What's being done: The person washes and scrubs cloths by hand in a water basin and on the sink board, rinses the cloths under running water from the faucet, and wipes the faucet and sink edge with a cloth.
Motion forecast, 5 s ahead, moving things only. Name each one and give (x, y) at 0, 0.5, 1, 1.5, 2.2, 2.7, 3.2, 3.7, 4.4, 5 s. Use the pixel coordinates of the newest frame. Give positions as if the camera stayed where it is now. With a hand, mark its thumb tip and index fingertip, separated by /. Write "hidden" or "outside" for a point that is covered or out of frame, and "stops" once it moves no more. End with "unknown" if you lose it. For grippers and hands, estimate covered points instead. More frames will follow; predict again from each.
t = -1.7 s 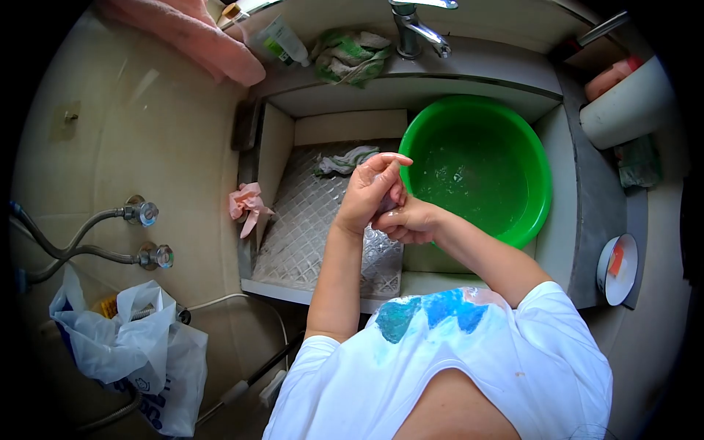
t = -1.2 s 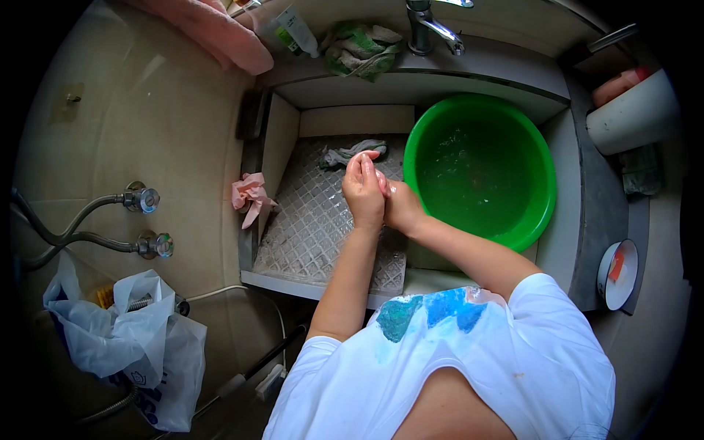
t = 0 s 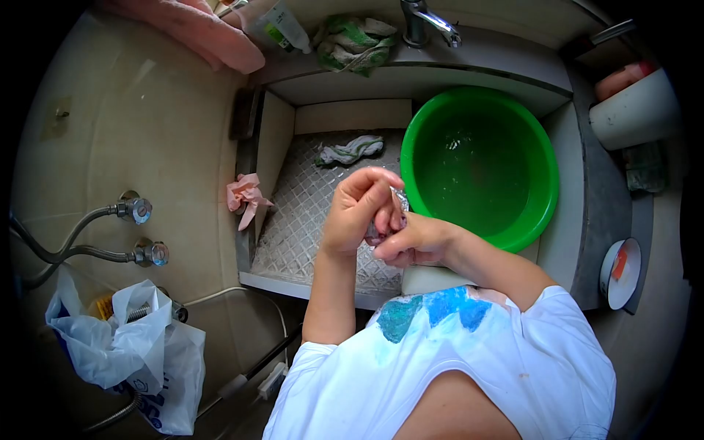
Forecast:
gray cloth with pink trim: (387, 220) (384, 219) (382, 219) (374, 251) (387, 219) (393, 204) (393, 191) (374, 160) (342, 114) (342, 114)
gray cloth with green trim: (350, 151) (350, 151) (350, 151) (350, 151) (350, 151) (362, 147) (346, 166) (338, 215) (344, 246) (319, 195)
left hand: (384, 185)/(398, 184) (368, 161)/(379, 165) (360, 187)/(365, 178) (370, 243)/(388, 213) (353, 166)/(368, 170) (357, 154)/(347, 136) (348, 172)/(337, 163) (316, 211)/(307, 207) (331, 254)/(353, 225) (311, 173)/(325, 180)
right hand: (378, 252)/(376, 243) (366, 217)/(367, 209) (379, 248)/(385, 228) (382, 258)/(367, 261) (356, 216)/(361, 210) (392, 231)/(408, 197) (394, 221)/(410, 177) (370, 191)/(370, 181) (335, 267)/(337, 258) (320, 233)/(316, 203)

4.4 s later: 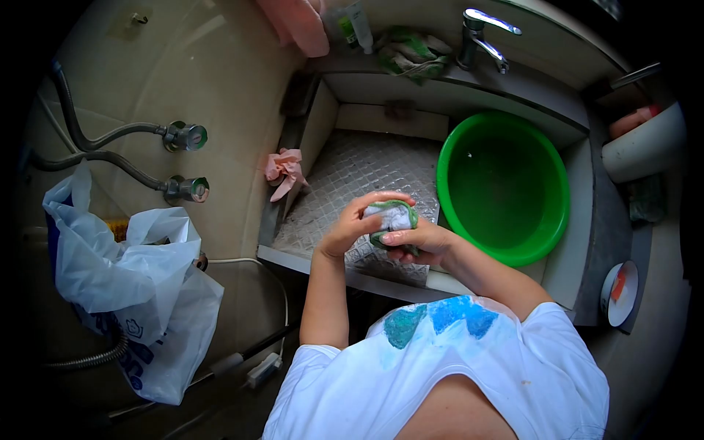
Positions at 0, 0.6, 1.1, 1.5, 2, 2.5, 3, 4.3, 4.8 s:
gray cloth with pink trim: (400, 110) (400, 110) (400, 110) (406, 114) (400, 112) (398, 166) (400, 200) (390, 223) (386, 209)
gray cloth with green trim: (392, 221) (368, 174) (392, 174) (424, 183) (451, 158) (444, 164) (423, 194) (389, 210) hidden
left hand: (387, 220)/(406, 201) (378, 147)/(387, 156) (376, 140)/(387, 154) (395, 121)/(399, 106) (398, 122)/(399, 125) (383, 184)/(393, 166) (412, 229)/(399, 204) (407, 202)/(417, 191) (390, 184)/(393, 175)
right hand: (383, 237)/(381, 233) (359, 213)/(360, 185) (387, 182)/(386, 172) (416, 198)/(428, 188) (440, 170)/(437, 164) (436, 174)/(425, 164) (405, 218)/(401, 204) (368, 250)/(368, 224) (366, 230)/(377, 206)

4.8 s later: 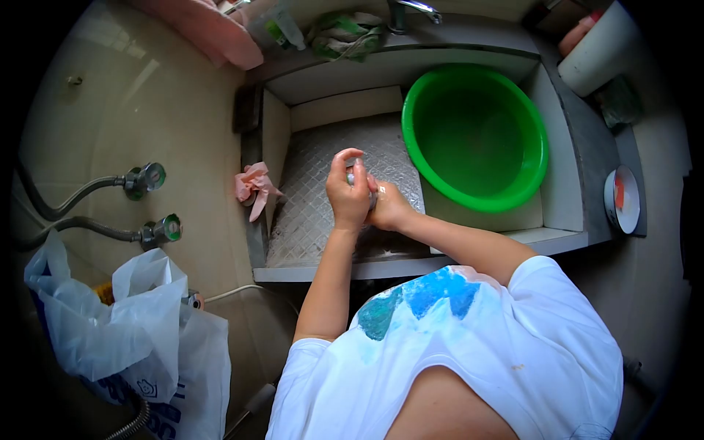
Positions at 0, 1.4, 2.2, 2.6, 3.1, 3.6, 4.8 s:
gray cloth with pink trim: (365, 189) (574, 277) (477, 210) (458, 227) (454, 235) (407, 262) (448, 145)
gray cloth with green trim: hidden (525, 248) (475, 219) (457, 210) (446, 211) (456, 199) (474, 111)
left hand: (361, 163)/(361, 153) (539, 268)/(556, 246) (481, 193)/(466, 179) (450, 218)/(428, 194) (448, 237)/(429, 181) (407, 221)/(403, 197) (438, 110)/(441, 88)
right hand: (352, 218)/(355, 191) (539, 257)/(517, 276) (459, 227)/(462, 187) (464, 243)/(457, 204) (462, 217)/(453, 210) (464, 204)/(461, 201) (483, 57)/(470, 67)

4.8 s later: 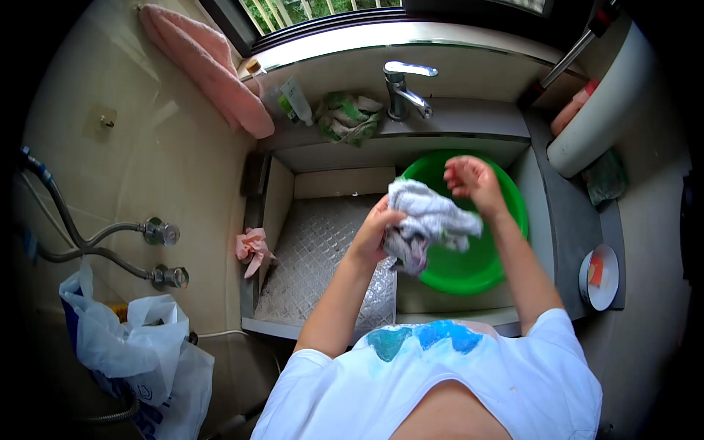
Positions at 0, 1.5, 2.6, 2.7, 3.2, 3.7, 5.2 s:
gray cloth with pink trim: (408, 249) (443, 172) (430, 198) (424, 194) (422, 180) (433, 193) (441, 141)
gray cloth with green trim: (440, 216) (435, 141) (441, 159) (442, 155) (434, 159) (436, 149) (437, 149)
left hand: (406, 216)/(415, 192) (443, 155)/(437, 141) (427, 147)/(433, 153) (429, 152)/(426, 146) (425, 143)/(423, 147) (435, 148)/(437, 149) (425, 134)/(425, 131)
right hand: (459, 161)/(447, 167) (441, 151)/(434, 150) (449, 138)/(450, 139) (452, 136)/(450, 138) (435, 163)/(439, 157) (443, 131)/(445, 133) (434, 141)/(437, 130)

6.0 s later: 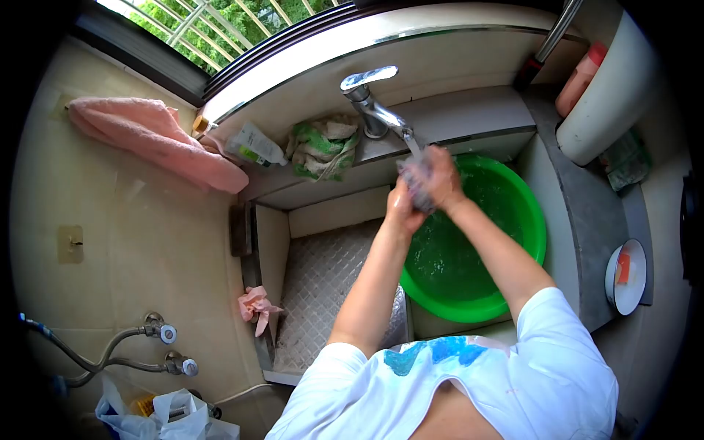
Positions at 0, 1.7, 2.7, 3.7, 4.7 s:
gray cloth with pink trim: (417, 181) (421, 184) (410, 168) (425, 181) (396, 170)
gray cloth with green trim: (418, 187) (424, 197) (440, 174) (443, 192) hidden
left hand: (406, 169)/(421, 169) (429, 182)/(429, 180) (389, 167)/(391, 154) (408, 170)/(403, 149) (403, 163)/(419, 160)
right hand: (410, 168)/(422, 162) (422, 160)/(429, 152) (442, 164)/(440, 153) (440, 163)/(435, 160) (406, 173)/(409, 161)

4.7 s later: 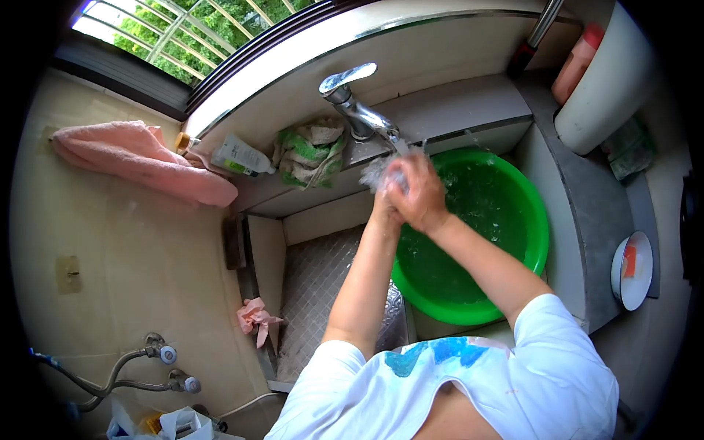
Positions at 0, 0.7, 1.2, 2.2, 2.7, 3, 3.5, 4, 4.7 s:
gray cloth with pink trim: (385, 174) (403, 214) (420, 166) (411, 185) (419, 181) (415, 190) (433, 219) (447, 304) (433, 328)
gray cloth with green trim: hidden (424, 180) (430, 178) (419, 195) (421, 192) (408, 175) (405, 188) (410, 266) hidden
left hand: (392, 165)/(410, 160) (388, 160)/(413, 160) (382, 164)/(372, 151) (409, 201)/(403, 170) (420, 196)/(410, 158) (409, 166)/(399, 153) (388, 107)/(356, 74) (396, 264)/(445, 205) (424, 262)/(426, 257)
right hand: (394, 177)/(397, 164) (391, 225)/(389, 214) (439, 133)/(435, 141) (407, 119)/(405, 100) (423, 167)/(412, 151) (407, 201)/(409, 155) (425, 185)/(413, 195) (433, 259)/(410, 273) (402, 294)/(404, 277)

